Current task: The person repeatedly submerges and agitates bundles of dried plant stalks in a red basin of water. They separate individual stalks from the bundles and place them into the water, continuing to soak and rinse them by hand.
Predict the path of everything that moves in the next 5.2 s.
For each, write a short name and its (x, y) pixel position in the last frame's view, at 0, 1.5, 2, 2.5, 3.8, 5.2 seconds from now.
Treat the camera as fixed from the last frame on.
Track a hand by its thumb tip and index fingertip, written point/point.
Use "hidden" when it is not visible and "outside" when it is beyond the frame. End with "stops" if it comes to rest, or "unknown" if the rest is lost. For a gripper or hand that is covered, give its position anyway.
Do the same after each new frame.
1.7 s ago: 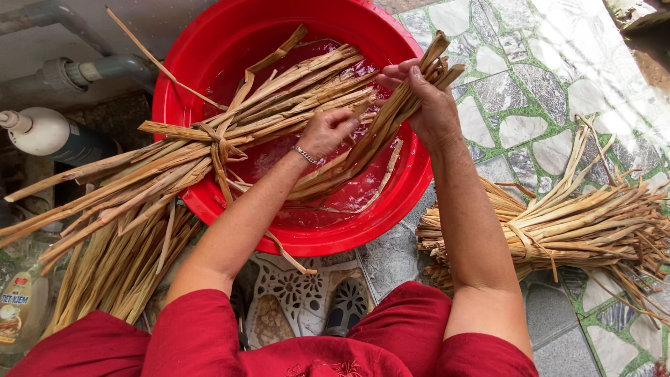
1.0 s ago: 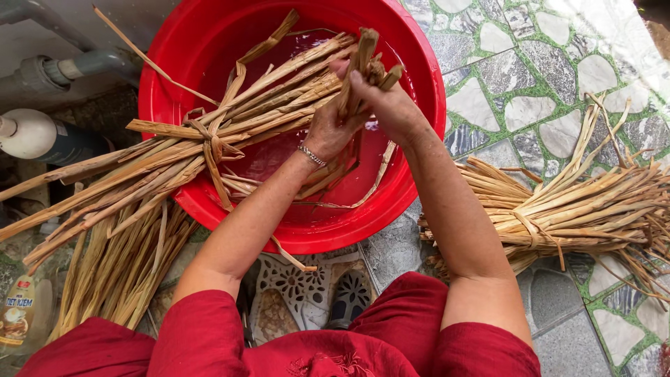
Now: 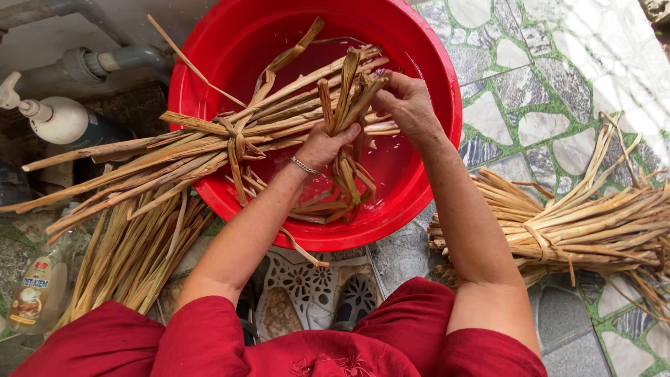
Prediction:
thick bunch of loose stalks: (343, 131) (168, 98) (38, 200) outside hidden hidden
left hand: (357, 130)/(360, 128) outside/(5, 56) unknown
right hand: (369, 93)/(365, 86) (308, 165)/(313, 173) (332, 156)/(342, 160) (372, 93)/(379, 104) (379, 128)/(377, 128) (387, 107)/(377, 117)

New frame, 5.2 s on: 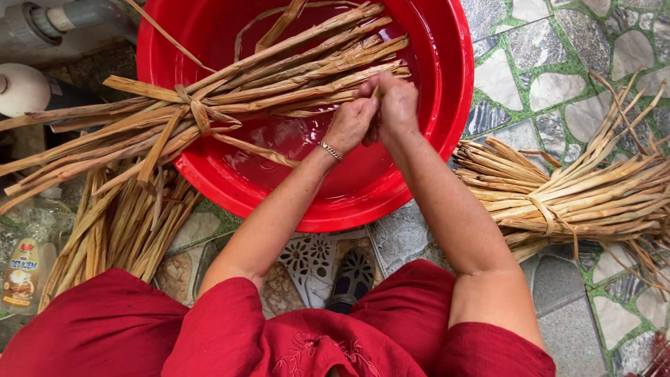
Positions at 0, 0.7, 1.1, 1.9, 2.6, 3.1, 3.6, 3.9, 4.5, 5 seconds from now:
tied bundle of dried stalks: (209, 110) (209, 110) (278, 160) (248, 166) (210, 125) stops
small bunch of long stalks: (314, 141) (366, 133) (422, 141) (433, 170) (383, 131) (374, 173) (381, 157) (365, 143) (348, 132) (368, 117)
left hand: (374, 102)/(375, 124) (427, 110)/(417, 109) (412, 145)/(403, 147) (310, 199)/(304, 195) (286, 155)/(287, 157) (322, 105)/(322, 95) (347, 149)/(338, 142) (357, 93)/(360, 102) (354, 96)/(347, 104) (357, 133)/(349, 133)
right hand: (382, 80)/(371, 92) (468, 45)/(470, 47) (525, 55)/(524, 52) (623, 130)/(624, 129) (464, 43)/(455, 45) (400, 81)/(402, 89) (397, 69)/(398, 76) (367, 73)/(363, 78) (367, 34)/(366, 43) (434, 11)/(426, 25)

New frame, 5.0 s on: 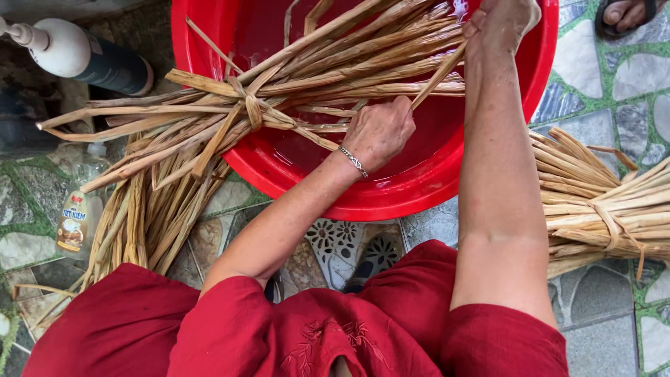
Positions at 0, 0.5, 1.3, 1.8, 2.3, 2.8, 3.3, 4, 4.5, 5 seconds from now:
tied bundle of dried stalks: (256, 102) (256, 102) (256, 102) (293, 152) (251, 74) stops
small bunch of long stalks: (421, 98) (401, 82) (433, 113) (486, 125) (469, 90) (370, 147) (421, 155) (413, 139) (425, 137) (486, 96)
left hand: (408, 115)/(399, 114) (387, 99)/(383, 105) (401, 145)/(392, 140) (353, 181)/(347, 182) (305, 115)/(298, 108) (353, 123)/(353, 123) (344, 59)/(338, 69) (419, 64)/(422, 80) (460, 53)/(456, 80) (470, 123)/(458, 134)
right hand: outside outside outside outside/(666, 11) outside (381, 161)/(379, 154) (451, 52)/(456, 55) (437, 38)/(422, 44) (490, 4)/(478, 11) (646, 16)/(641, 14)

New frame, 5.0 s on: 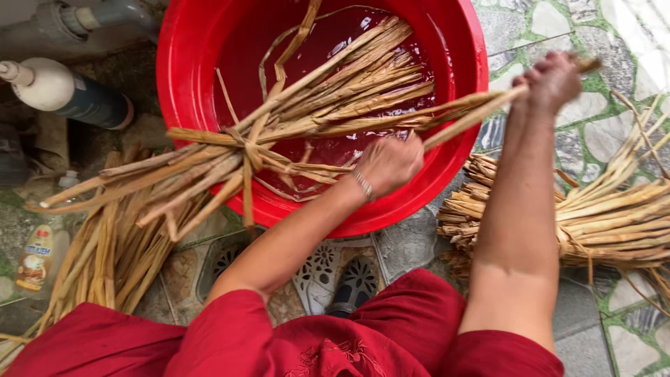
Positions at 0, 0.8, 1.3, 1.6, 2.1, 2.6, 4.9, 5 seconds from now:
tied bundle of dried stalks: (256, 141) (282, 179) (260, 159) (241, 150) (235, 121) (208, 96) (232, 112) (232, 112)
small bunch of long stalks: (434, 124) (457, 131) (460, 143) (460, 146) (462, 142) (446, 121) (298, 21) (192, 49)
left hand: (422, 149)/(413, 158) (346, 206)/(339, 206) (307, 180)/(301, 178) (291, 169)/(286, 165) (281, 147)/(282, 147) (264, 123)/(255, 109) outside outside
right hand: (555, 53)/(550, 52) (584, 83)/(587, 79) (664, 127)/(650, 117) outside/(662, 128) outside outside/(663, 95) outside outside

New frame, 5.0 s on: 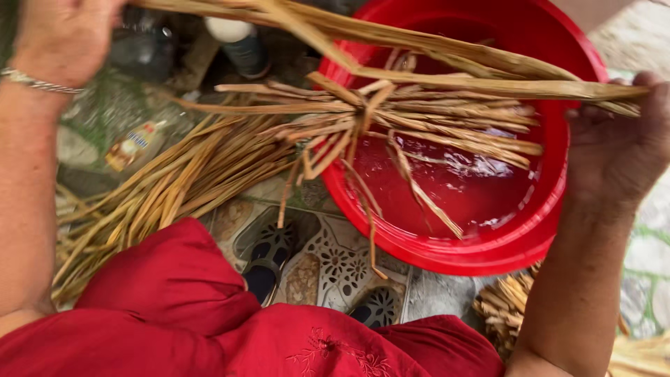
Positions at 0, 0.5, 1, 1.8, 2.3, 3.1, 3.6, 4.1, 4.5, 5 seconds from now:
tied bundle of dried stalks: (368, 107) (368, 107) (368, 107) (368, 107) (368, 107) (376, 56) (390, 63) stops
small bunch of long stalks: (398, 52) (145, 177) (191, 163) hidden hidden hidden hidden hidden hidden hidden
bent dried stalk: (414, 186) (414, 186) (414, 186) (425, 195) (557, 63) (545, 137) stops
thin bunch of long stalks: hidden hidden hidden hidden hidden (411, 180) (396, 202) (423, 136) (445, 151) (463, 176)
left hand: (106, 7)/(107, 25) outside (98, 128)/(99, 109) (381, 190)/(386, 191) (503, 64)/(499, 87) (349, 51)/(372, 29) (372, 173)/(377, 162) (429, 138)/(430, 130) (460, 143)/(460, 151) (485, 164)/(481, 179)
right hand: (647, 90)/(631, 91) (329, 84)/(328, 67) (435, 190)/(443, 186) (431, 213)/(437, 208) (493, 156)/(493, 151) (469, 199)/(480, 196) (455, 173)/(470, 173) (429, 152)/(445, 130) (492, 144)/(481, 131) (539, 125)/(519, 130)

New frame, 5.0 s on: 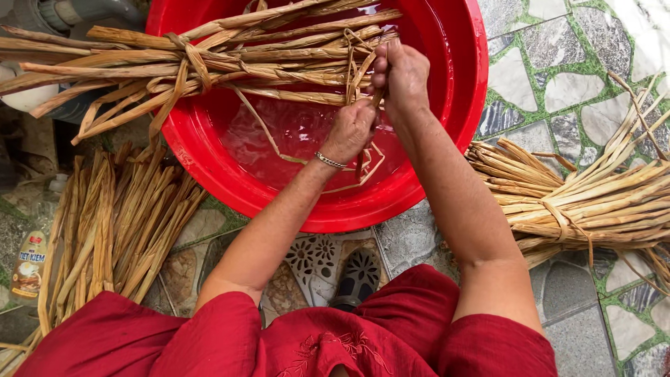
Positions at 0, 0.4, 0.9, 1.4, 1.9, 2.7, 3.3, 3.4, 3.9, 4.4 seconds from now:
bent dried stalk: (354, 79) (354, 79) (354, 79) (354, 79) (361, 113) (385, 88) hidden hidden hidden hidden
thin bunch of long stalks: (368, 120) (413, 129) (451, 147) (441, 159) (425, 207) (416, 199) (413, 196) (413, 196) (411, 166) (430, 149)
left hand: (369, 105)/(375, 121) (386, 160)/(379, 169) (353, 194)/(348, 194) (285, 158)/(288, 148) (339, 107)/(337, 112) (368, 112)/(380, 105) (373, 97)/(378, 114) (376, 97)/(383, 114) (410, 110)/(410, 119) (413, 151)/(406, 155)
right hand: (392, 43)/(378, 58) (531, 17)/(522, 10) (652, 71)/(640, 66) outside/(654, 67) (443, 50)/(438, 61) (404, 64)/(401, 64) (386, 89)/(376, 86) (389, 80)/(384, 88) (442, 32)/(441, 38) (544, 45)/(541, 43)

